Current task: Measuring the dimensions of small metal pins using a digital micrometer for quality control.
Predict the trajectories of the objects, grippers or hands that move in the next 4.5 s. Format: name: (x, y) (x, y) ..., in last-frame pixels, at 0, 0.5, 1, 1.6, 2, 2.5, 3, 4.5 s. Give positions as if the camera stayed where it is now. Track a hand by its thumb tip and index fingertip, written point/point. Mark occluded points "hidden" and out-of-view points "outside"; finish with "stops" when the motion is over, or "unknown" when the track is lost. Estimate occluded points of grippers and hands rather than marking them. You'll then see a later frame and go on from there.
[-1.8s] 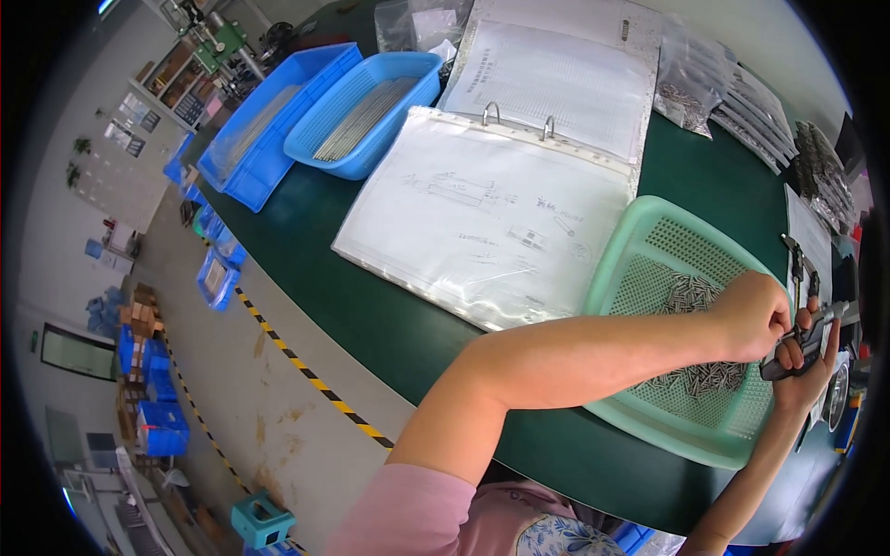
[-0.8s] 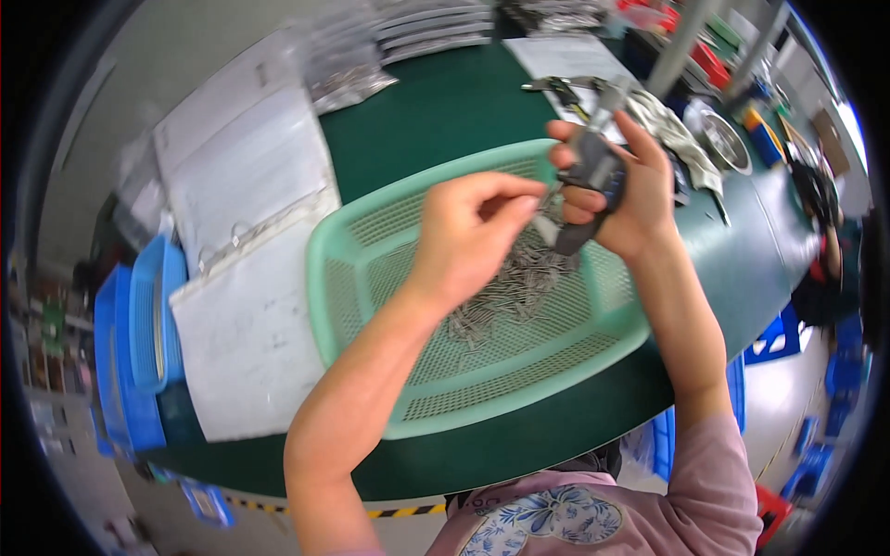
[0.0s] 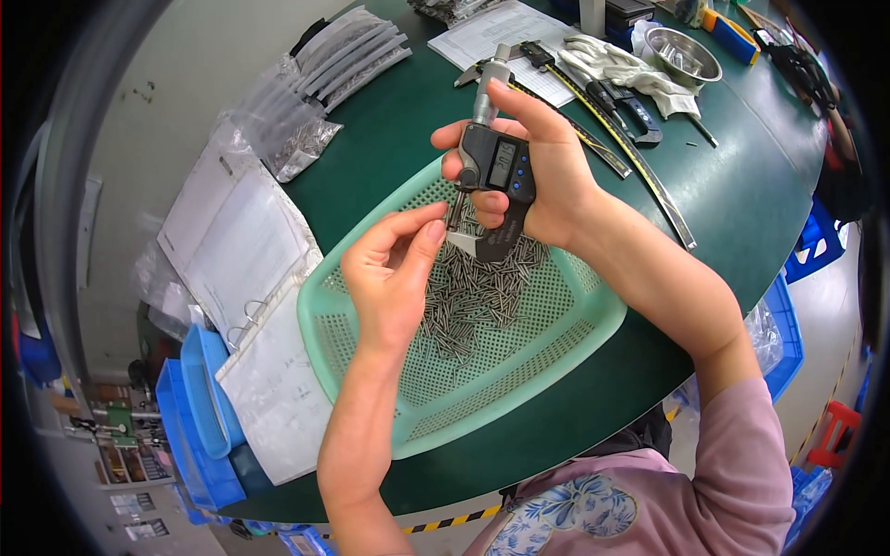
left hand: (441, 223)/(440, 205) (445, 229)/(447, 212) (444, 230)/(445, 213) (439, 229)/(440, 212) (438, 230)/(437, 208) (436, 229)/(446, 233) (431, 226)/(442, 233) (432, 231)/(439, 235)
right hand: (504, 89)/(444, 145) (505, 83)/(445, 149) (505, 81)/(448, 151) (503, 82)/(447, 146) (491, 82)/(447, 150) (486, 80)/(439, 157) (501, 94)/(439, 150) (497, 87)/(435, 153)

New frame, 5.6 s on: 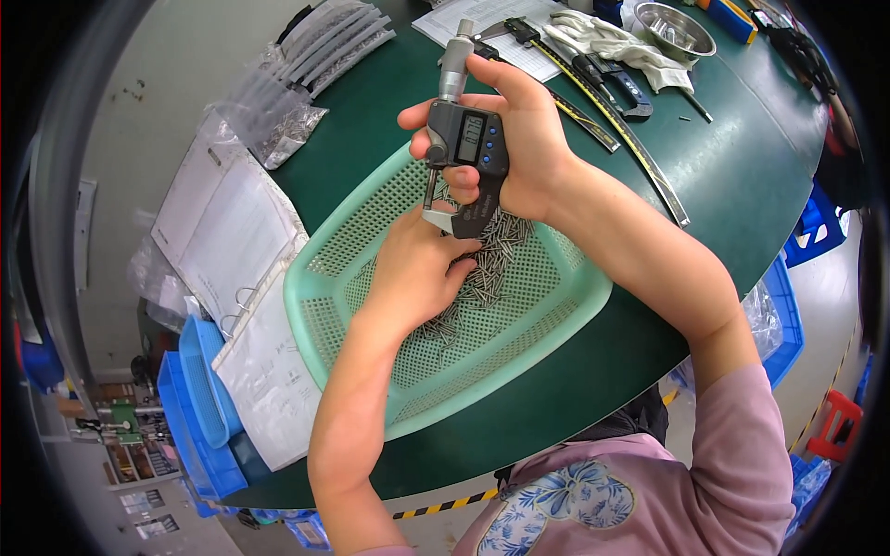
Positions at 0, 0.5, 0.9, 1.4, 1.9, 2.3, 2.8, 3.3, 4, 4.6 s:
small metal pin: hidden (417, 208) (426, 216) (427, 223) (429, 222) (424, 220) (425, 221) hidden hidden hidden
left hand: (468, 261)/(470, 246) (412, 212)/(414, 208) (414, 217)/(417, 218) (418, 222)/(418, 226) (419, 220)/(418, 221) (409, 215)/(421, 219) (415, 217)/(419, 220) (393, 218)/(388, 212) (405, 208)/(413, 206) (409, 212)/(418, 216)
right hand: (474, 63)/(412, 126) (474, 64)/(416, 130) (471, 64)/(415, 132) (461, 70)/(411, 139) (457, 63)/(408, 141) (468, 68)/(407, 134) (455, 58)/(410, 136) (468, 61)/(408, 132) stops

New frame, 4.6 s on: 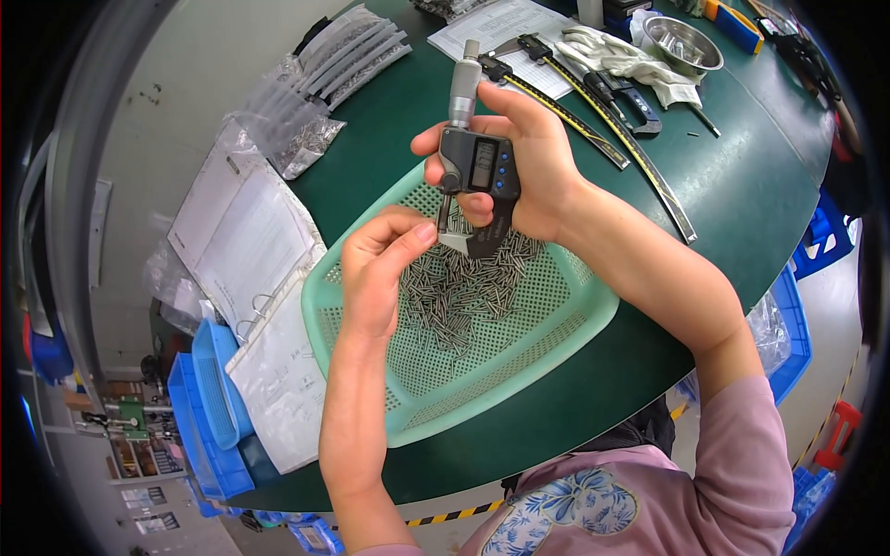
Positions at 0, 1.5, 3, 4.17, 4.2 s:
digital micrometer: (476, 163) (476, 162) (493, 161) (532, 118) (532, 120)
left hand: (425, 228)/(433, 232) (428, 231)/(435, 236) (440, 224)/(444, 229) (481, 211)/(480, 208) (476, 207)/(477, 205)
right hand: (484, 85)/(427, 147) (476, 78)/(428, 153) (486, 75)/(440, 151) (527, 51)/(472, 94) (526, 52)/(473, 94)

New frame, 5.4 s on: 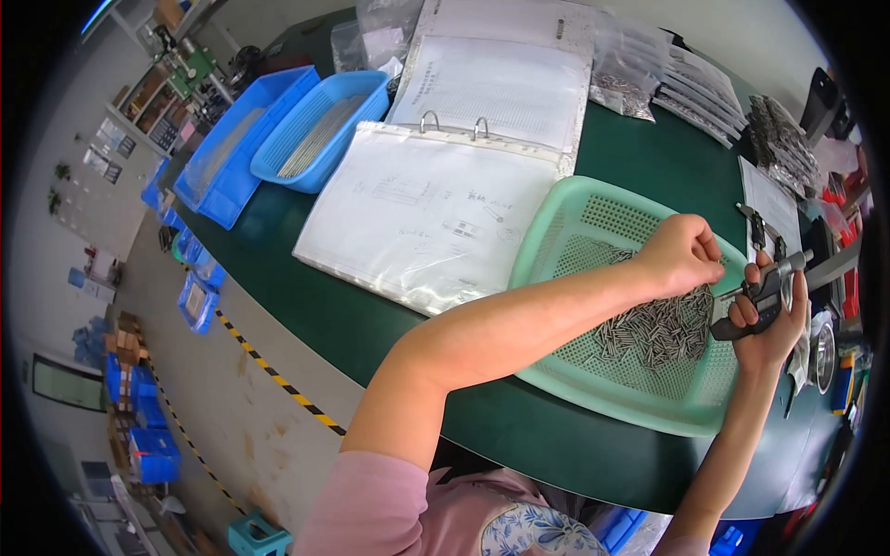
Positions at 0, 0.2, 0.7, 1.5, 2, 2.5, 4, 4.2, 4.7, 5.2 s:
digital micrometer: (761, 297) (756, 294) (747, 288) (748, 284) (747, 282) (749, 284) (757, 290) (757, 294) (753, 282) (748, 286)
left hand: (721, 274)/(713, 259) (709, 271)/(708, 260) (702, 281)/(705, 275) (695, 276)/(691, 275) (694, 263)/(689, 275) (695, 270)/(690, 276) (686, 284)/(681, 284) (707, 288)/(701, 289) (700, 270)/(696, 276) (698, 280)/(693, 282)

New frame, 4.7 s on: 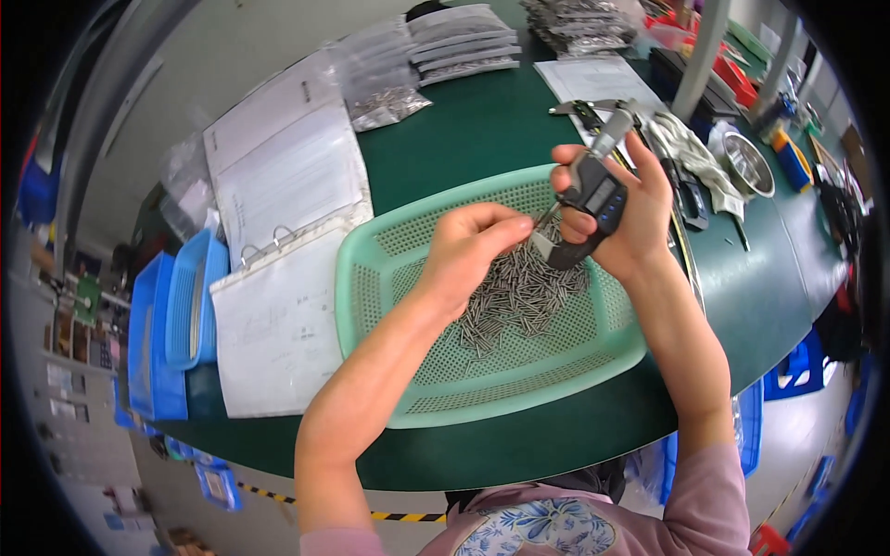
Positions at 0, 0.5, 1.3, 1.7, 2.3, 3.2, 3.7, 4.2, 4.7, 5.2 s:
small metal pin: (534, 228) (527, 244) (524, 249) (514, 225) (525, 244) (522, 243) (525, 245) hidden hidden hidden
left hand: (525, 226)/(529, 230) (523, 239)/(522, 244) (520, 241)/(516, 242) (504, 218)/(507, 221) (521, 237)/(524, 238) (518, 229)/(521, 237) (520, 234)/(521, 240) (440, 186)/(428, 221) (461, 192)/(447, 228) (526, 316)/(525, 299)
right hand: (631, 134)/(561, 154) (620, 141)/(552, 164) (615, 129)/(549, 172) (622, 136)/(549, 165) (621, 135)/(551, 168) (618, 135)/(545, 163) (618, 130)/(550, 168) (621, 140)/(553, 164) stops

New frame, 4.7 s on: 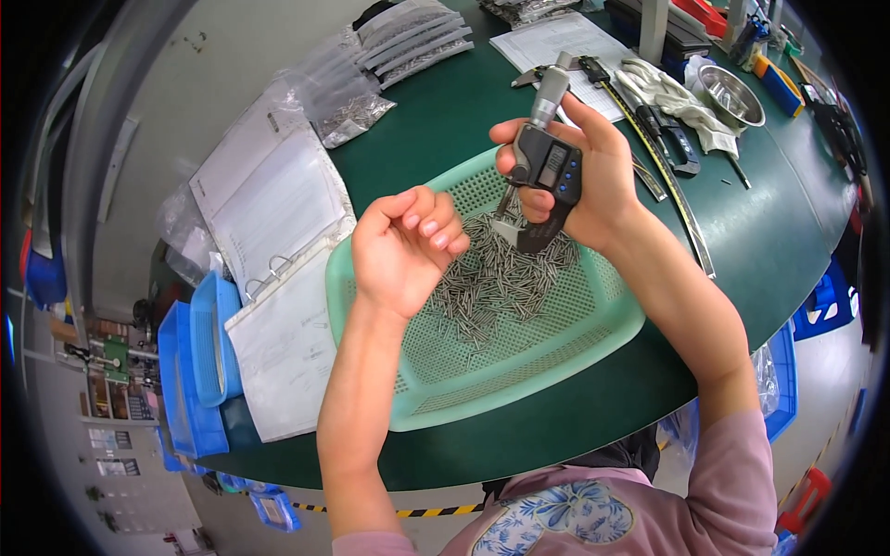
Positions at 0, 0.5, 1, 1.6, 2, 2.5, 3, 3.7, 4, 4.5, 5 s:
small metal pin: hidden hidden (471, 212) (484, 222) (486, 222) (489, 221) (486, 221) (483, 217) (484, 219) (485, 223) (461, 204)
left hand: (412, 190)/(406, 228) (517, 294)/(513, 278) (459, 197)/(470, 210) (473, 202)/(485, 211) (476, 204)/(485, 212) (477, 206)/(483, 209) (474, 207)/(483, 214) (474, 202)/(486, 212) (477, 207)/(481, 214) (478, 210)/(479, 216) (451, 199)/(455, 190)
right hand: (567, 95)/(502, 138) (577, 83)/(498, 138) (581, 82)/(498, 138) (563, 89)/(494, 146) (565, 87)/(498, 144) (567, 79)/(503, 141) (570, 79)/(497, 138) (567, 90)/(496, 135) (564, 89)/(495, 136) (559, 82)/(495, 141) (560, 92)/(492, 141)

